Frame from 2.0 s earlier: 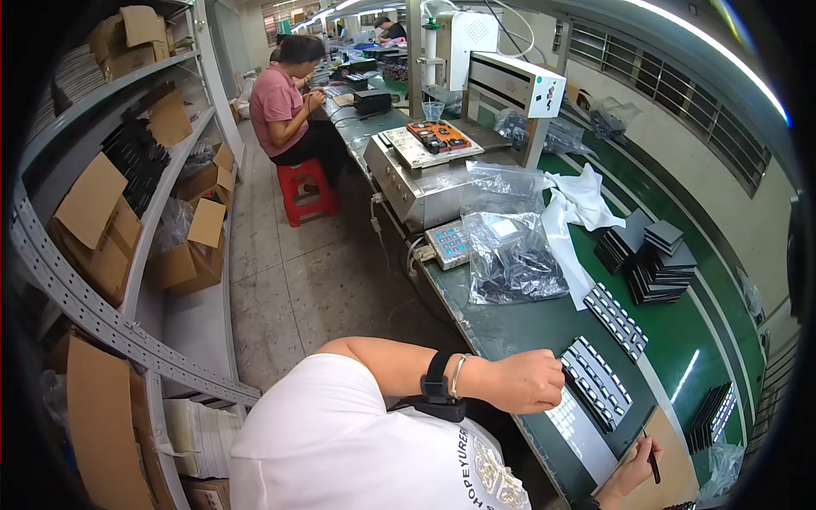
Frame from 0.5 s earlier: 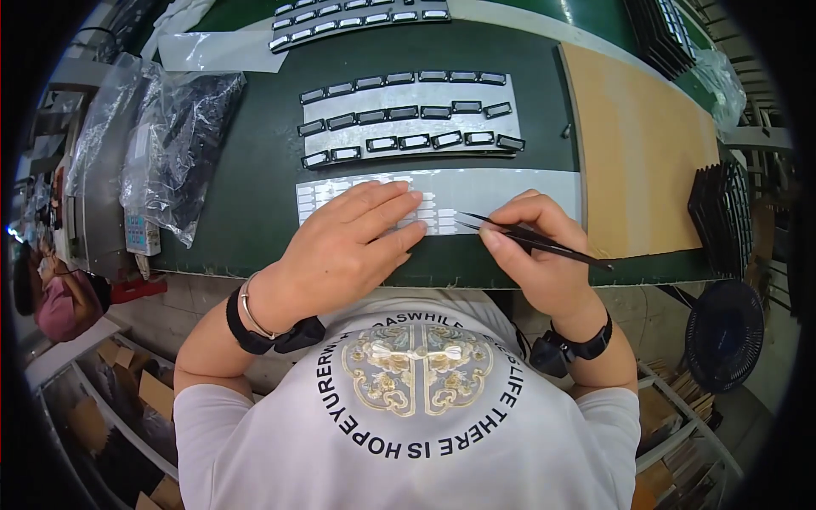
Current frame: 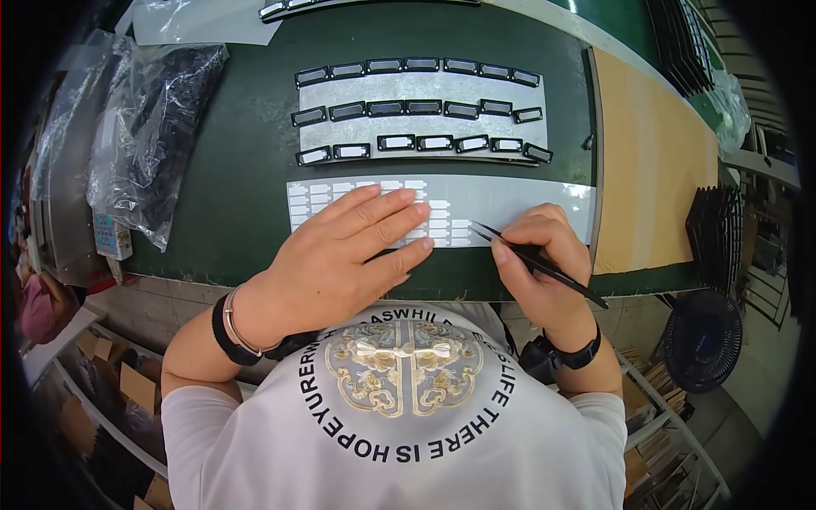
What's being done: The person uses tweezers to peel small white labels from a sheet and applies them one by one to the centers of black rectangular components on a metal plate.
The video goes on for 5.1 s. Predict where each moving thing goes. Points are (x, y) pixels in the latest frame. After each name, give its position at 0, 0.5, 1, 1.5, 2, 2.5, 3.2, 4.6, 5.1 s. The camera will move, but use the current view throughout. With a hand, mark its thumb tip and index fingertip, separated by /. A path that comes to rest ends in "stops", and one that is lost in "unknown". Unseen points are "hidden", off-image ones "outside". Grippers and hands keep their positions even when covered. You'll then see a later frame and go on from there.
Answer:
black tweezers: (538, 263) (538, 261) (540, 263) (540, 263) (642, 187) (628, 192) (617, 192) (611, 191) (608, 191)
small white label: (460, 223) (460, 223) (460, 223) (459, 224) (570, 149) (557, 148) (542, 151) stops
left hand: (386, 273)/(425, 243) (386, 273)/(426, 245) (385, 273)/(422, 246) (384, 272)/(421, 245) (426, 238)/(450, 214) (507, 159)/(520, 149) (501, 161)/(514, 144) (498, 160)/(521, 144) (499, 160)/(523, 144)
right hand: (498, 245)/(509, 242) (496, 246)/(506, 239) (497, 245)/(509, 239) (497, 249)/(508, 243) (617, 177)/(620, 170) (597, 174)/(600, 169) (577, 177)/(579, 169) (568, 177)/(571, 172) (563, 176)/(568, 169)

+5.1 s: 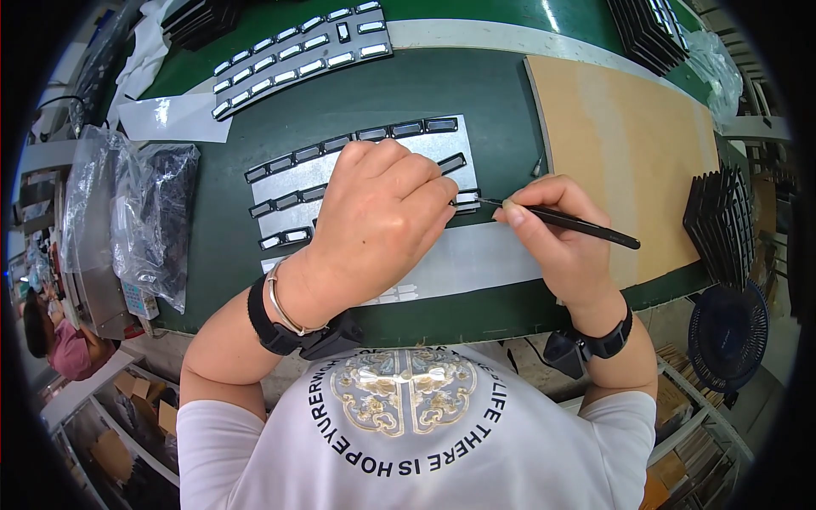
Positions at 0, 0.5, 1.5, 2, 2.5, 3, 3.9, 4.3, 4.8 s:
black tweezers: (564, 219) (570, 217) (472, 290) (470, 290) (469, 287) (475, 289) (350, 203) (345, 212) (345, 213)
small white label: (385, 264) (385, 264) (385, 264) (385, 264) (385, 264) (387, 265) (258, 214) (266, 210) (269, 210)
left hand: (439, 211)/(453, 194) (436, 213)/(446, 196) (323, 320)/(329, 304) (323, 327)/(332, 304) unknown
right hand: (510, 213)/(515, 205) (520, 209)/(527, 198) (437, 283)/(440, 273) (436, 278)/(437, 268) (436, 278)/(438, 270) (436, 278)/(439, 272) (310, 213)/(315, 196) (309, 212)/(310, 205) (309, 213)/(311, 206)

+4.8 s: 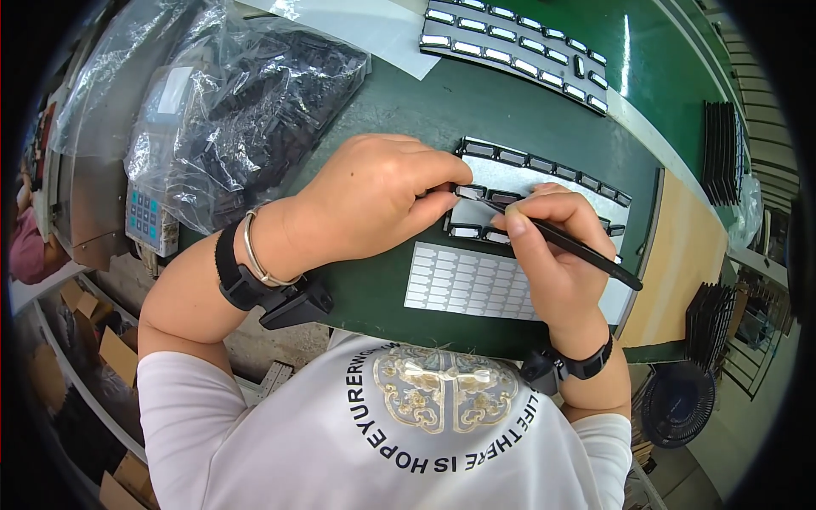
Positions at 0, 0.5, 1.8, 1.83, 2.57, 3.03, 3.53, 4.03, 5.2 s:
black tweezers: (564, 241) (560, 241) (576, 319) (576, 317) (571, 306) (573, 307) (578, 308) (635, 309) (590, 240)
small white label: (524, 282) (524, 282) (524, 282) (524, 282) (524, 282) (524, 282) (525, 276) (570, 264) (499, 198)
left hand: (447, 200)/(455, 182) (443, 197)/(460, 179) (446, 310)/(472, 292) (445, 307)/(471, 291) (436, 306)/(465, 287) (436, 305)/(465, 287) (439, 303)/(467, 289) (444, 307)/(472, 299) (463, 202)/(484, 185)
right hand: (510, 218)/(519, 213) (507, 215)/(513, 213) (546, 307)/(560, 300) (544, 304)/(558, 297) (533, 293)/(547, 286) (538, 293)/(549, 287) (539, 293)/(549, 287) (608, 299)/(622, 288) (534, 224)/(542, 215)

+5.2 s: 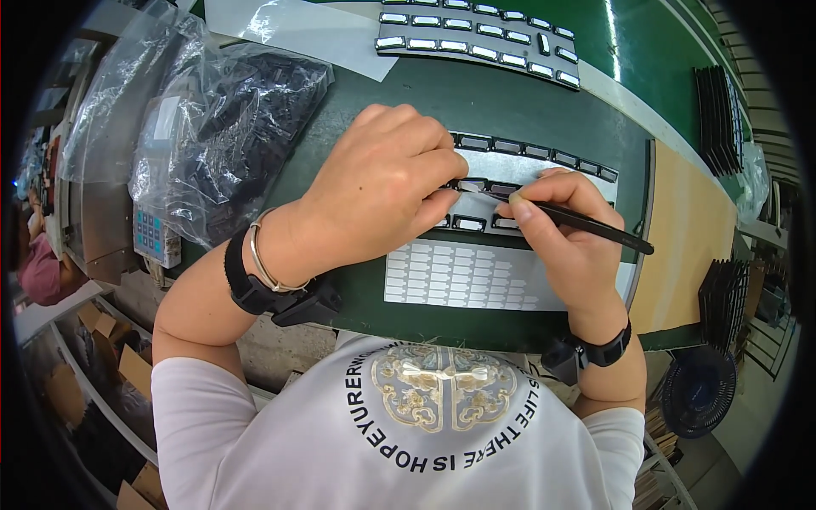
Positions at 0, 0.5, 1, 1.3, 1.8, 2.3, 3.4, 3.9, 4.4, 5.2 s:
black tweezers: (571, 219) (568, 219) (567, 218) (567, 217) (621, 259) (644, 345) (611, 330) (578, 330) stops
small white label: (473, 186) (470, 185) (470, 184) (469, 184) (466, 176) (462, 169) hidden (447, 165) stops
black rectangular component: (471, 185) (469, 184) (471, 185) (471, 184) (466, 180) (465, 171) hidden (447, 165) stops
left hand: (438, 194)/(453, 175) (438, 195)/(453, 174) (443, 191)/(451, 176) (443, 191)/(451, 176) (433, 197)/(477, 183) (422, 180)/(456, 178) (458, 214)/(482, 191) (437, 327)/(490, 302) (437, 328)/(491, 302) unknown
right hand: (510, 208)/(517, 198) (508, 207)/(516, 197) (510, 203)/(517, 196) (514, 203)/(521, 192) (568, 233)/(586, 217) (623, 328)/(635, 321) (584, 311)/(598, 303) (548, 312)/(560, 310) stops

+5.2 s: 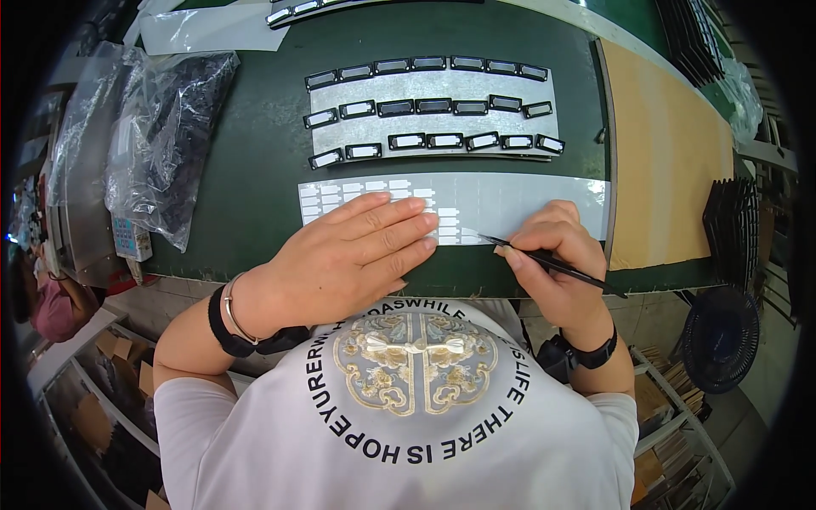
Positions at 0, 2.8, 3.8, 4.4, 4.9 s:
black tweezers: (551, 263) (518, 126) (581, 143) (552, 273) (547, 272)
small white label: (471, 232) (398, 111) stops
right hand: (507, 254)/(518, 251) (445, 122)/(454, 114) (499, 133)/(516, 113) (511, 256)/(521, 250) (507, 256)/(516, 252)

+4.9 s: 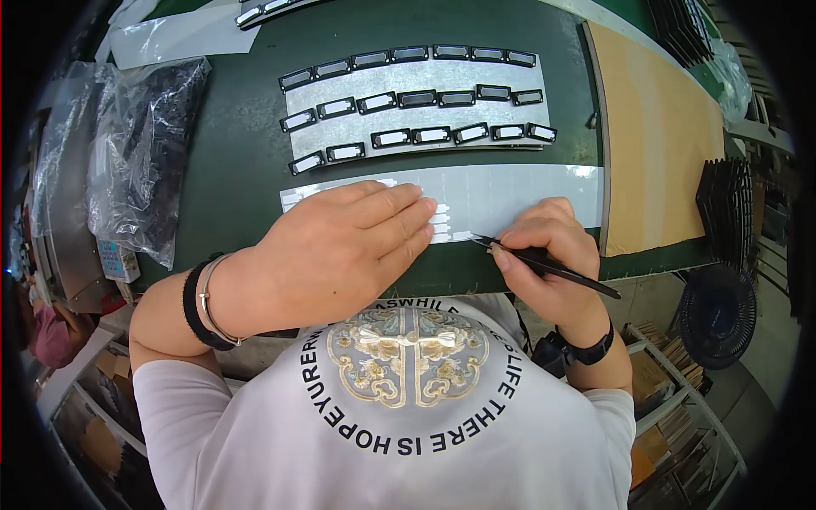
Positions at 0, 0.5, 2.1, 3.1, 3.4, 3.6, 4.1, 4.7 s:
black tweezers: (544, 264) (544, 263) (548, 264) (589, 110) (557, 119) (551, 120) (546, 116) (547, 115)
small white label: (462, 236) (462, 236) (463, 236) (459, 100) (431, 107) stops
left hand: (388, 256)/(422, 228) (387, 255)/(421, 226) (388, 256)/(423, 227) (387, 122)/(391, 101) (394, 117)/(392, 104) (396, 119)/(391, 106) (390, 121)/(401, 97) unknown
right hand: (502, 249)/(511, 245) (500, 249)/(510, 243) (502, 253)/(513, 250) (526, 103)/(530, 99) (493, 109)/(499, 105) (486, 111)/(491, 109) (483, 110)/(486, 105) (472, 118)/(481, 106)

